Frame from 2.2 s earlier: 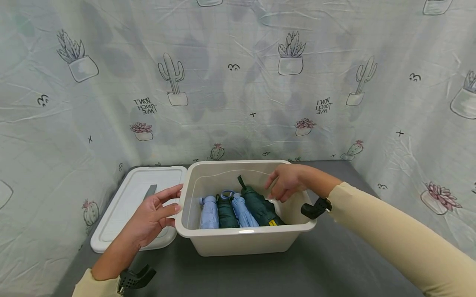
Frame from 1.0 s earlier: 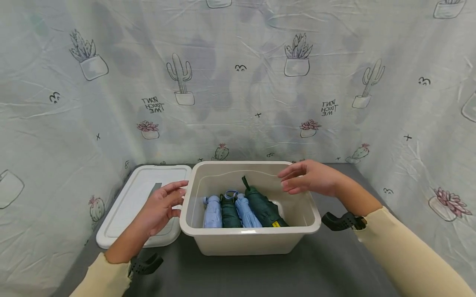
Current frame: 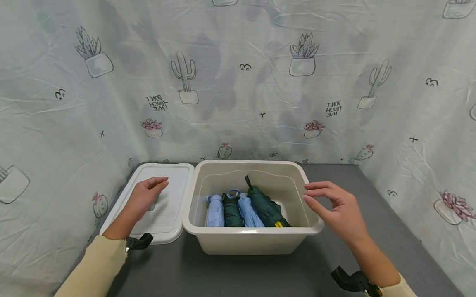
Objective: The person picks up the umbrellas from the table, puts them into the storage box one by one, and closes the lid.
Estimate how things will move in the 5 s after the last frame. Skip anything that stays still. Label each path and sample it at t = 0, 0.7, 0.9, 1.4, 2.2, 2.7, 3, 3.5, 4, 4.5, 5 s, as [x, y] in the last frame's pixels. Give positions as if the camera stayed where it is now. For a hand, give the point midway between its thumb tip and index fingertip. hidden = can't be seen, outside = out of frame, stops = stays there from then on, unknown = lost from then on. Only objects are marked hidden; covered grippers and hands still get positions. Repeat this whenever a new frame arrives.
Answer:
white plastic box lid with gray handle: [152, 200] [152, 200] [152, 200] [152, 200] [153, 200] [153, 201] [153, 201] [152, 201] [151, 197] [151, 188] [154, 177]
left hand: [163, 181] [159, 185] [155, 188] [153, 191] [152, 195] [151, 195] [152, 195] [153, 195] [151, 191] [149, 181] [151, 169]
right hand: [303, 200] [302, 232] [305, 235] [310, 238] stops

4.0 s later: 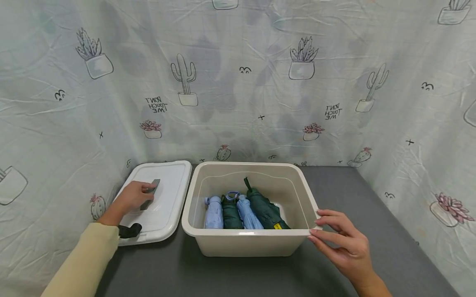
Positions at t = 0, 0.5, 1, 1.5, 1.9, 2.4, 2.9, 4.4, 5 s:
white plastic box lid with gray handle: [150, 199] [150, 190] [154, 178] [163, 170] [181, 169] [213, 171] [237, 182] [252, 195] [253, 196]
left hand: [150, 192] [148, 182] [151, 170] [160, 160] [177, 160] [208, 164] [234, 176] [254, 194] [254, 194]

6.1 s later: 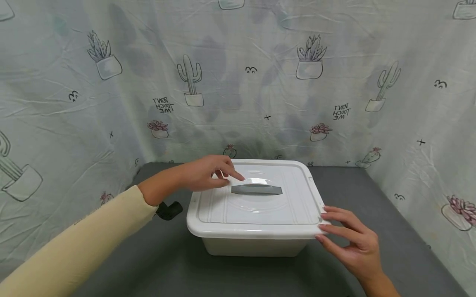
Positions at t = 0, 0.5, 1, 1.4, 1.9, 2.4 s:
left hand: [233, 183] [217, 180] [211, 181] [212, 182] unknown

